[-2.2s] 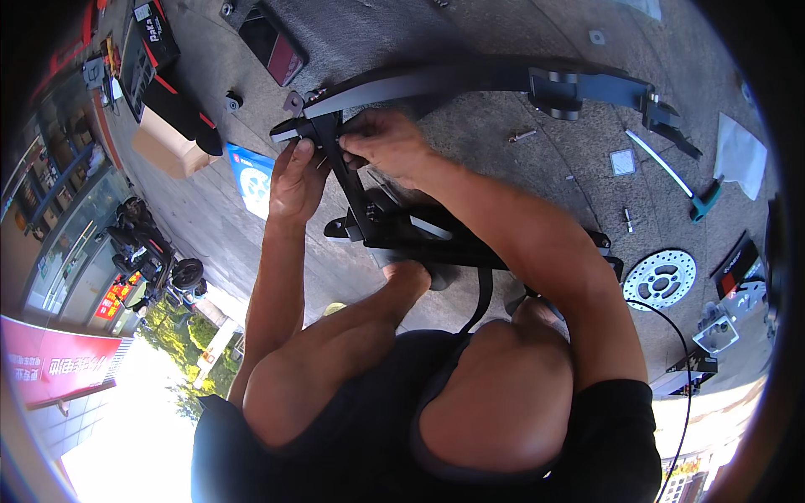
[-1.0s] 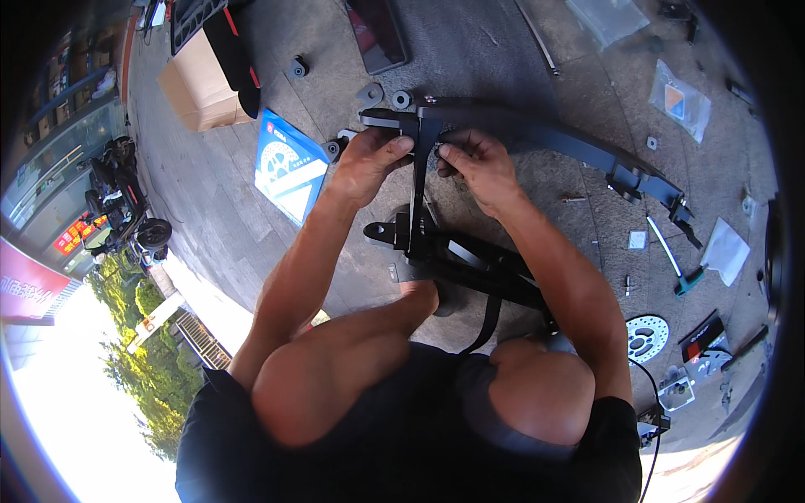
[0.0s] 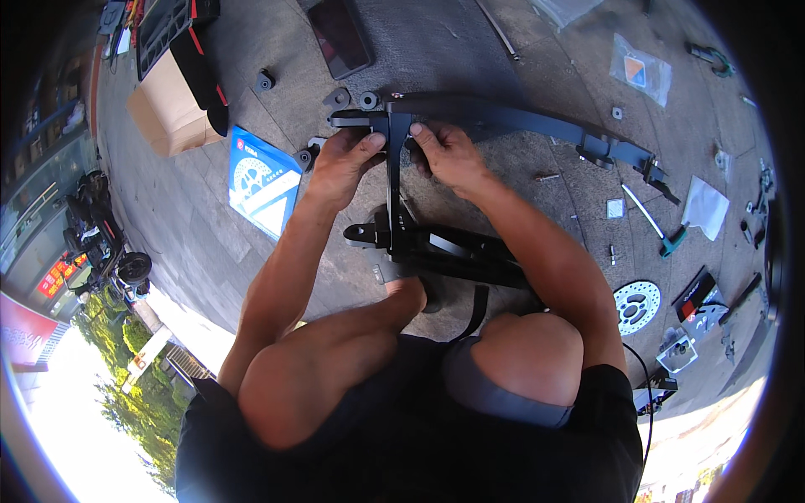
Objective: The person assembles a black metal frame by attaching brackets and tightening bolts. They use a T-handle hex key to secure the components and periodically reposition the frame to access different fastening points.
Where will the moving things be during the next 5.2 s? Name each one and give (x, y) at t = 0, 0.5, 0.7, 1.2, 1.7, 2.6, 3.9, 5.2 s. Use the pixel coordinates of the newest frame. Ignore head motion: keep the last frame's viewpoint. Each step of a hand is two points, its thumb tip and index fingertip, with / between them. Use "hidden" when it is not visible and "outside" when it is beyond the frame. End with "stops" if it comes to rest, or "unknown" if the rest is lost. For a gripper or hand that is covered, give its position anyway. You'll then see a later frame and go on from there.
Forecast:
black metal swingarm frame: (395, 189) (394, 189) (394, 189) (394, 190) (393, 186) (393, 188) (424, 203) (424, 203)
small silver bolt: (410, 137) (408, 139) (409, 136) (411, 132) (410, 132) (404, 130) (498, 186) (511, 184)
left hand: (376, 134)/(382, 128) (373, 134)/(381, 129) (374, 134)/(383, 126) (376, 134)/(381, 126) (365, 134)/(372, 127) (433, 199)/(431, 195) (491, 189)/(494, 183) (499, 181)/(495, 175)
right hand: (410, 128)/(408, 145) (408, 132)/(406, 143) (411, 134)/(407, 140) (410, 128)/(407, 133) (412, 126)/(406, 146) (403, 128)/(406, 150) (506, 188)/(509, 178) (530, 182)/(532, 176)

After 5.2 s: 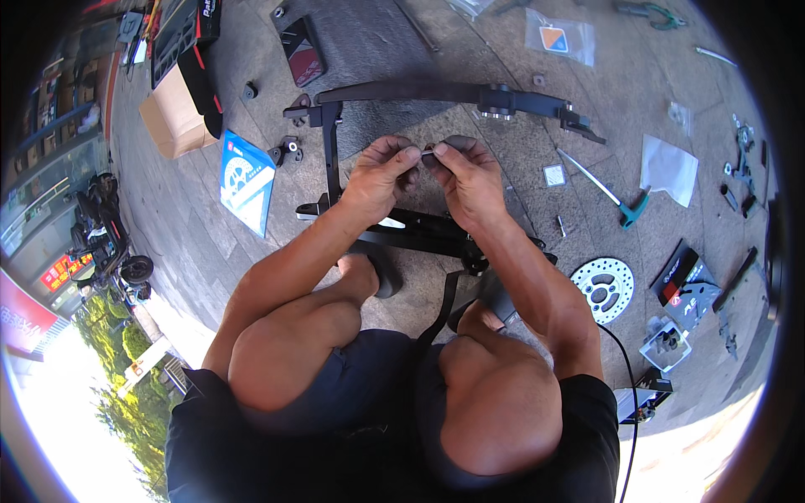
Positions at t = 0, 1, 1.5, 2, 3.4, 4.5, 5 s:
small silver bolt: (426, 152) (418, 136) (414, 135) (400, 140) (336, 132) (356, 132) (351, 127)
left hand: (414, 149)/(414, 147) (398, 123)/(398, 129) (396, 135)/(406, 132) (387, 143)/(395, 143) (317, 138)/(317, 130) (324, 149)/(322, 133) (320, 146)/(319, 128)
right hand: (443, 148)/(447, 143) (434, 132)/(439, 130) (432, 129)/(439, 126) (405, 146)/(406, 136) (341, 126)/(338, 129) (358, 125)/(356, 136) (358, 120)/(355, 134)

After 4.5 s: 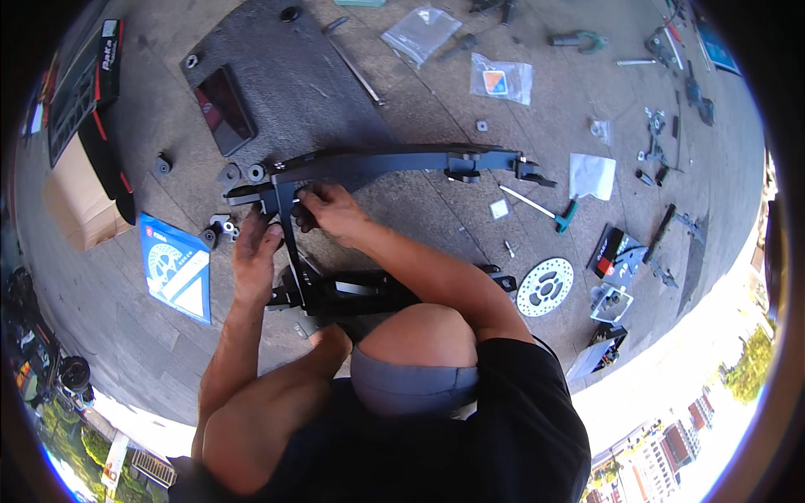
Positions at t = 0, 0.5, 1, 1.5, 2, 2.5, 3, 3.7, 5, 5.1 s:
small silver bolt: (297, 200) (289, 194) (285, 190) hidden hidden hidden hidden hidden (473, 210) (471, 209)
small silver washer: hidden hidden hidden hidden hidden (647, 157) (647, 157) hidden (491, 217) (489, 216)
left hand: (272, 228)/(261, 207) (269, 226)/(257, 203) (268, 227)/(254, 204) (267, 229)/(254, 204) (289, 254)/(289, 237) (447, 244)/(452, 219) (452, 234)/(458, 210) (459, 228)/(464, 204) (466, 204)/(464, 202) (464, 202)/(462, 199)
right hand: (298, 192)/(296, 204) (296, 186)/(293, 201) (289, 187)/(291, 197) (283, 182)/(284, 206) (279, 183)/(285, 209) (627, 136)/(623, 131) (638, 113)/(637, 112) (638, 108)/(639, 110) (490, 229)/(495, 219) (488, 226)/(492, 217)

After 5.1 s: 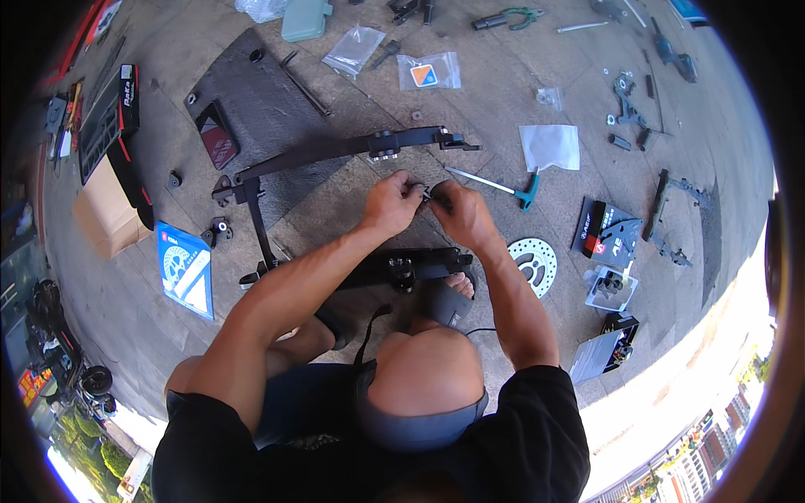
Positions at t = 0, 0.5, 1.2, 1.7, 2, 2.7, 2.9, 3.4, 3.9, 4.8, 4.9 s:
black metal swingarm frame: (259, 229) (259, 229) (259, 229) (259, 229) (259, 229) (259, 229) (259, 229) (262, 239) (262, 244) (270, 240) (274, 242)
small silver bolt: (425, 195) (383, 186) (327, 204) (325, 204) (322, 203) (296, 217) (287, 220) (262, 203) (256, 209) (282, 196) (289, 192)
small silver washer: (428, 192) (383, 184) (322, 203) (318, 203) (316, 202) hidden hidden hidden hidden hidden hidden
left hand: (416, 189)/(416, 188) (375, 185)/(372, 184) (315, 201)/(318, 194) (311, 198)/(316, 193) (313, 203)/(321, 199) (288, 215)/(294, 214) (274, 225)/(279, 223) (246, 223)/(247, 219) (236, 219)/(242, 213) (246, 202)/(256, 196) (250, 201)/(259, 195)
right hand: (435, 206)/(440, 197) (391, 196)/(396, 185) (338, 210)/(338, 199) (336, 211)/(338, 201) (332, 212)/(335, 203) (302, 216)/(303, 216) (290, 217)/(291, 221) (270, 202)/(267, 204) (263, 204)/(261, 205) (281, 195)/(278, 197) (285, 192)/(283, 193)

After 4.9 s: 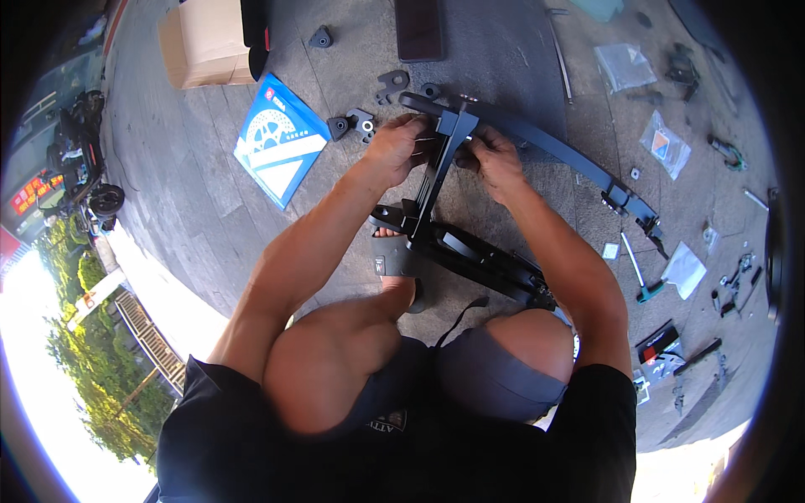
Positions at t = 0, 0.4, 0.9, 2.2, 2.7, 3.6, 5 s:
small silver bolt: (469, 138) (477, 142) (486, 148) hidden (477, 139) (470, 136) hidden
left hand: (424, 121)/(434, 118) (437, 122)/(448, 126) (435, 121)/(445, 123) (433, 120)/(444, 120) (430, 120)/(440, 120) (434, 134)/(446, 124) (478, 136)/(444, 111)
right hand: (466, 136)/(460, 134) (482, 148)/(473, 146) (479, 145)/(475, 138) (479, 128)/(471, 126) (477, 131)/(466, 138) (469, 118)/(458, 132) (458, 121)/(448, 129)

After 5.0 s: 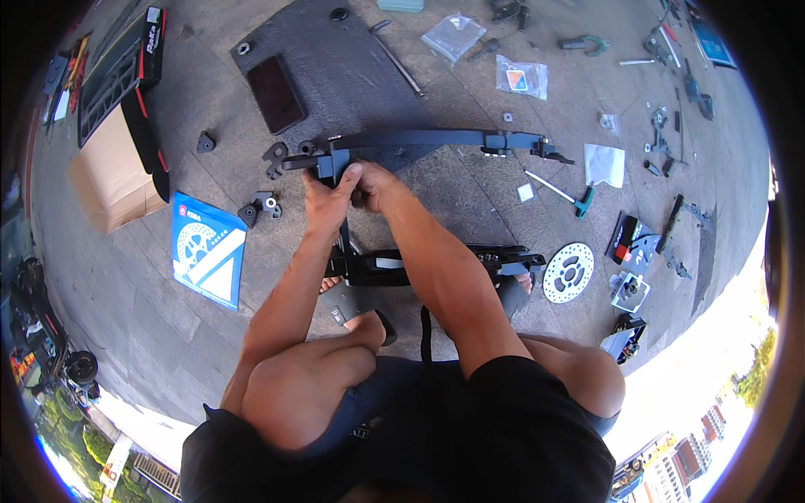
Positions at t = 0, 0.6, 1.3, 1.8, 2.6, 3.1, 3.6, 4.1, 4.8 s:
black metal swingarm frame: (343, 220) (331, 226) (336, 233) (354, 227) (346, 229) (379, 220) (374, 218) (373, 220) (363, 234)
teal T-handle hex key: (566, 196) (565, 197) (554, 222) (654, 222) (613, 407) (613, 226) (375, 160) (404, 163) (402, 167)
left hand: (358, 165)/(325, 160) (338, 190)/(314, 168) (345, 200)/(317, 173) (357, 191)/(352, 179) (368, 175)/(372, 163) (365, 183)/(369, 168) (360, 179)/(366, 169) (352, 187)/(346, 184) (381, 177)/(376, 162)
right hand: (341, 162)/(336, 173) (587, 215)/(581, 193) (547, 248)/(539, 241) (646, 275)/(626, 259) (547, 491)/(576, 415) (639, 267)/(632, 243) (469, 166)/(456, 136) (459, 183)/(457, 156) (455, 199)/(439, 161)

